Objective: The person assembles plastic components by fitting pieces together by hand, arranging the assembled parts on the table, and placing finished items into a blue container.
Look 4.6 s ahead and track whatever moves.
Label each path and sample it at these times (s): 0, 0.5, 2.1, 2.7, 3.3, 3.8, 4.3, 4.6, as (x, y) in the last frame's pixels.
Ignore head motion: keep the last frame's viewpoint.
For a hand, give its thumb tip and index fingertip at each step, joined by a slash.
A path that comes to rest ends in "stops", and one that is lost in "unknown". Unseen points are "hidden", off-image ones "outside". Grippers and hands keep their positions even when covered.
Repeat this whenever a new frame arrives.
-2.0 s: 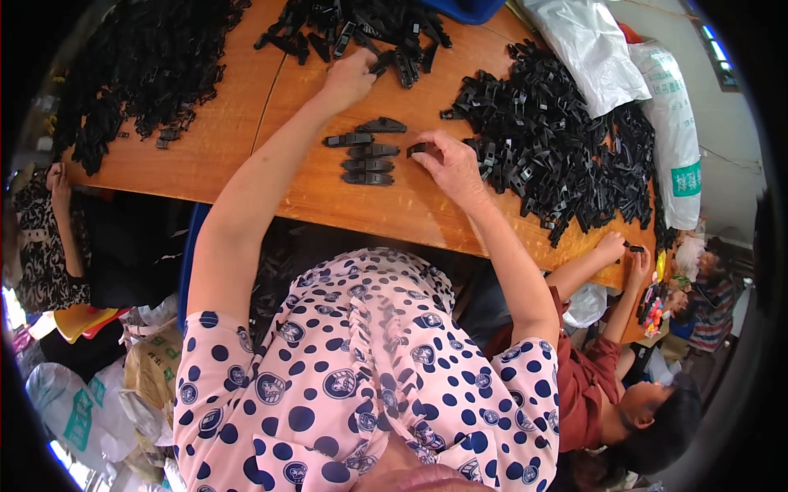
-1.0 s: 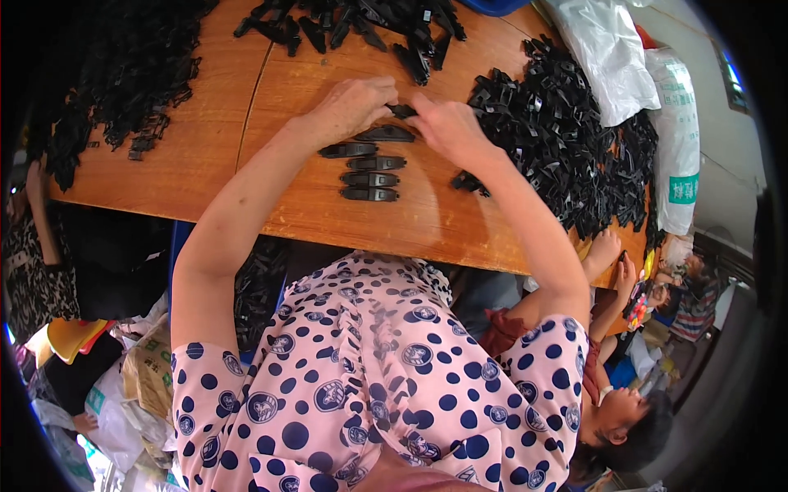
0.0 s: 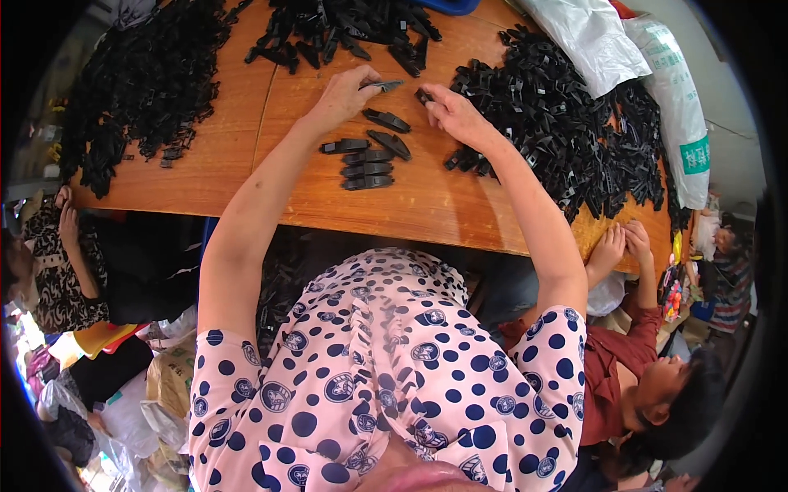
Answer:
black plastic clip: (368, 182) (368, 182) (354, 190) hidden hidden hidden hidden hidden
black plastic clip: (367, 170) (367, 170) (350, 177) hidden hidden hidden hidden hidden
black plastic clip: (368, 157) (368, 157) (348, 166) hidden hidden hidden hidden hidden
black plastic clip: (345, 146) (345, 146) (326, 152) hidden hidden hidden hidden hidden
left hand: (377, 85)/(375, 73) (365, 77)/(369, 68) (358, 237)/(367, 239) (277, 274)/(276, 264) (423, 87)/(424, 62) (435, 45)/(428, 30) (397, 97)/(401, 78) (372, 141)/(380, 128)
right hand: (427, 107)/(421, 90) (426, 98)/(432, 85) (364, 150)/(361, 117) (258, 271)/(237, 257) (458, 182)/(457, 166) (500, 190)/(503, 173) (473, 167)/(461, 150) (454, 160)/(451, 145)

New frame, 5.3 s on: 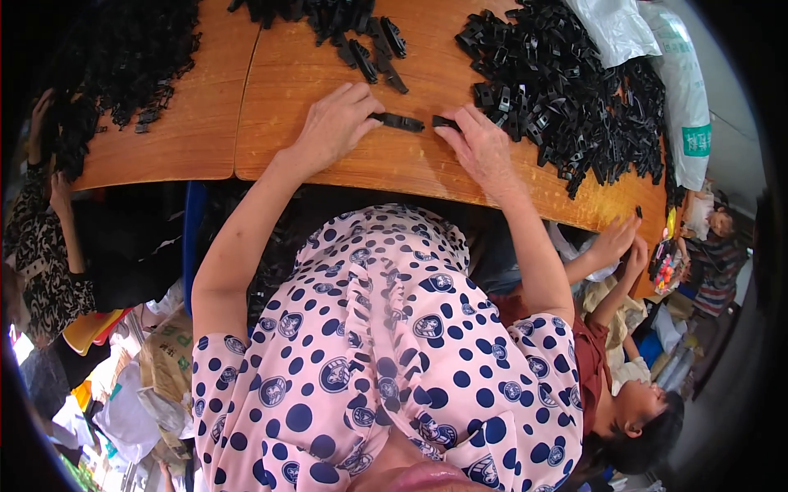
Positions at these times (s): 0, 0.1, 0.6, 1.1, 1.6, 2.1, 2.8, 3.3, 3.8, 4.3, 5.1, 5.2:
black plastic clip: (396, 122) (396, 128) (396, 125) (384, 131) (384, 131) (384, 131) (384, 131) (382, 142) (303, 142) (222, 151) stops
black plastic clip: hidden hidden hidden hidden (332, 70) (374, 102) (392, 115) (391, 131) (309, 126) (222, 131) stops
black plastic clip: hidden hidden hidden hidden (257, 89) (257, 89) (257, 89) (257, 89) (265, 88) (400, 128) (373, 123) (372, 124)
small black plastic lever: (445, 123) (427, 124) (411, 132) hidden hidden hidden hidden hidden hidden hidden hidden hidden
small black plastic lever: hidden hidden hidden hidden (455, 97) (431, 108) (409, 119) hidden hidden hidden hidden hidden
left hand: (373, 121)/(375, 106) (376, 130)/(378, 116) (377, 134)/(377, 124) (333, 72)/(344, 54) (331, 73)/(330, 60) (368, 99)/(359, 83) (380, 119)/(377, 108) (379, 149)/(383, 120) (258, 103)/(253, 83) (386, 131)/(387, 116) (363, 135)/(362, 122) (364, 135)/(363, 122)
right hand: (440, 131)/(449, 121) (426, 131)/(432, 119) (410, 141)/(419, 131) (485, 93)/(482, 74) (434, 95)/(455, 93) (441, 108)/(450, 95) (412, 128)/(420, 117) (494, 129)/(477, 111) (501, 122)/(491, 106) (421, 117)/(429, 108) (407, 149)/(415, 135) (405, 150)/(413, 137)

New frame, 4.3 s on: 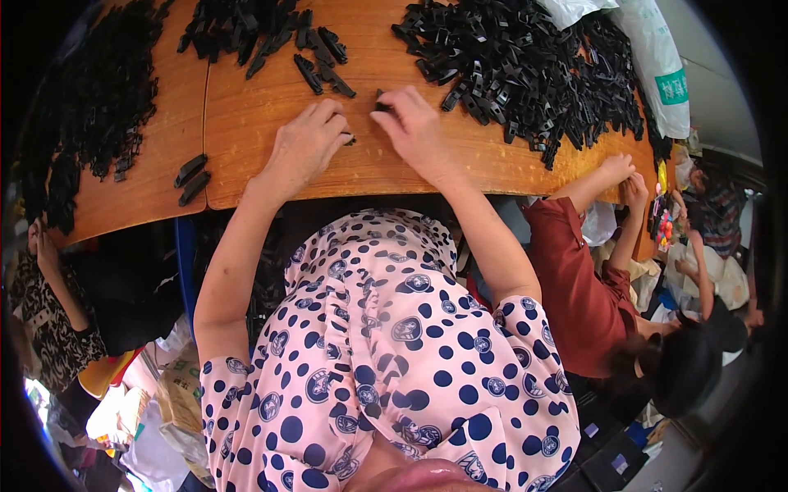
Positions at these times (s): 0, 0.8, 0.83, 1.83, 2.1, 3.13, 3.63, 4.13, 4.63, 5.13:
black plastic clip: (345, 138) (312, 141) (312, 142) (236, 135) stops
black plastic clip: hidden hidden hidden hidden (344, 154) (298, 147) (308, 144) (273, 147) stops
black plastic clip: (308, 74) (308, 74) (308, 74) (308, 74) (308, 74) (308, 74) (308, 74) (308, 74) (304, 91) (324, 111)
small black plastic lever: (383, 103) (368, 108) (368, 108) (368, 108) (368, 108) (367, 120) (335, 143) hidden hidden hidden
small black plastic lever: hidden hidden hidden hidden hidden hidden hidden hidden (406, 101) (391, 110)
left hand: (343, 141)/(341, 126) (321, 149)/(318, 137) (322, 150)/(319, 137) (325, 161)/(331, 137) (339, 163)/(351, 131) (306, 151)/(301, 139) (308, 153)/(304, 142) (271, 154)/(267, 141) (292, 95)/(297, 83) (308, 117)/(302, 105)
right hand: (375, 120)/(381, 109) (366, 155)/(371, 139) (365, 156)/(370, 141) (425, 152)/(413, 145) (388, 158)/(370, 148) (379, 126)/(372, 112) (355, 153)/(353, 140) (396, 112)/(388, 101) (415, 106)/(408, 97) (388, 119)/(394, 103)

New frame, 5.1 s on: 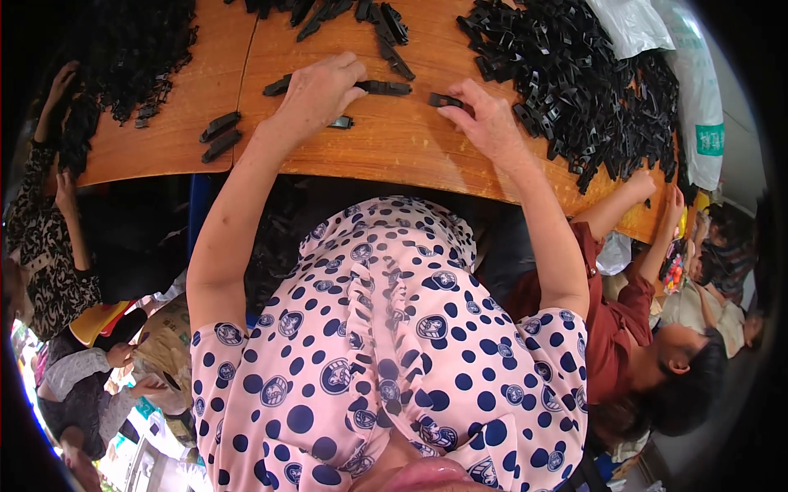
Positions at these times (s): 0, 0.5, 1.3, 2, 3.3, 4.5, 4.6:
black plastic clip: (383, 87) (395, 105) (396, 105) (382, 103) (382, 103) hidden hidden
black plastic clip: (396, 60) (396, 60) (396, 60) (402, 65) (411, 88) hidden hidden
small black plastic lever: (446, 101) (422, 111) (418, 113) hidden hidden hidden hidden
left hand: (360, 91)/(356, 78) (375, 109)/(369, 98) (375, 110)/(370, 100) (391, 63)/(394, 46) (389, 95)/(387, 82) (219, 190)/(205, 168) (214, 229)/(203, 209)
right hand: (441, 110)/(449, 95) (430, 120)/(431, 105) (428, 122)/(432, 111) (484, 76)/(477, 62) (437, 107)/(447, 98) (255, 181)/(215, 158) (241, 223)/(201, 211)

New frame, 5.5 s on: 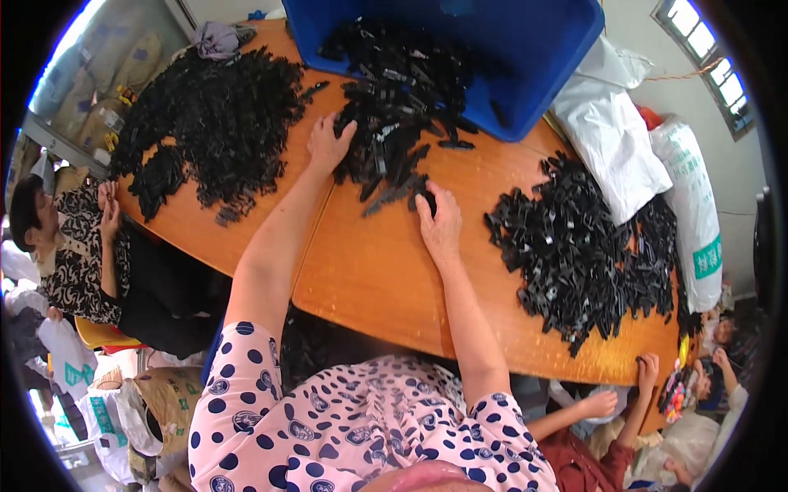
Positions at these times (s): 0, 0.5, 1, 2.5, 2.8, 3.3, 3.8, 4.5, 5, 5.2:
left hand: (353, 124)/(334, 111) (448, 68)/(439, 49) (446, 87)/(449, 65) (479, 102)/(479, 83) (465, 177)/(477, 154) (377, 321)/(378, 315) (409, 332)/(410, 329) (447, 346)/(447, 344) (468, 345)/(469, 344) (473, 346)/(473, 345)
right hand: (419, 197)/(430, 181) (413, 201)/(420, 195) (410, 199)/(415, 196) (407, 197)/(411, 197) (410, 190)/(412, 192) (416, 190)/(417, 193) (411, 200)/(414, 203) (401, 199)/(405, 202) stops

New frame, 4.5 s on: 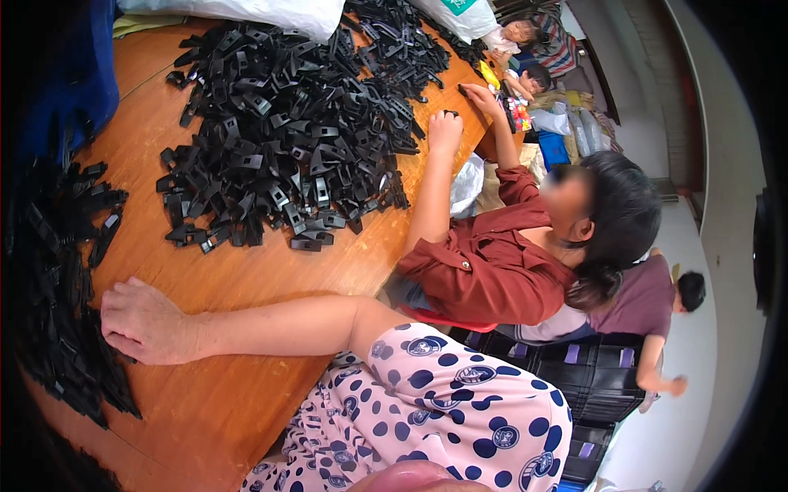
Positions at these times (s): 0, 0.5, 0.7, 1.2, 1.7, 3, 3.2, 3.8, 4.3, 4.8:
black plastic clip: hidden hidden hidden hidden hidden hidden hidden (122, 276) (168, 329) (181, 334)
small black plastic lever: hidden hidden hidden hidden hidden hidden hidden hidden (212, 261) (214, 297)
blue plastic bin: hidden hidden hidden hidden hidden (234, 448) (244, 467) (236, 455) stops
left hand: (291, 297)/(289, 292) (302, 275)/(300, 269) (306, 271)/(304, 265) (312, 265)/(311, 260) (311, 260)/(311, 255) (202, 351)/(195, 345) (225, 382)/(214, 373) (115, 287)/(108, 269) (169, 346)/(162, 337) (172, 346)/(167, 330)
right hand: (114, 342)/(118, 339) (113, 341)/(118, 339) (114, 340)/(118, 338) (112, 343)/(117, 342) (112, 340)/(117, 338) (171, 197)/(168, 183) (184, 217)/(178, 209) (218, 220)/(212, 212) (219, 265)/(208, 256) (220, 303)/(209, 290)

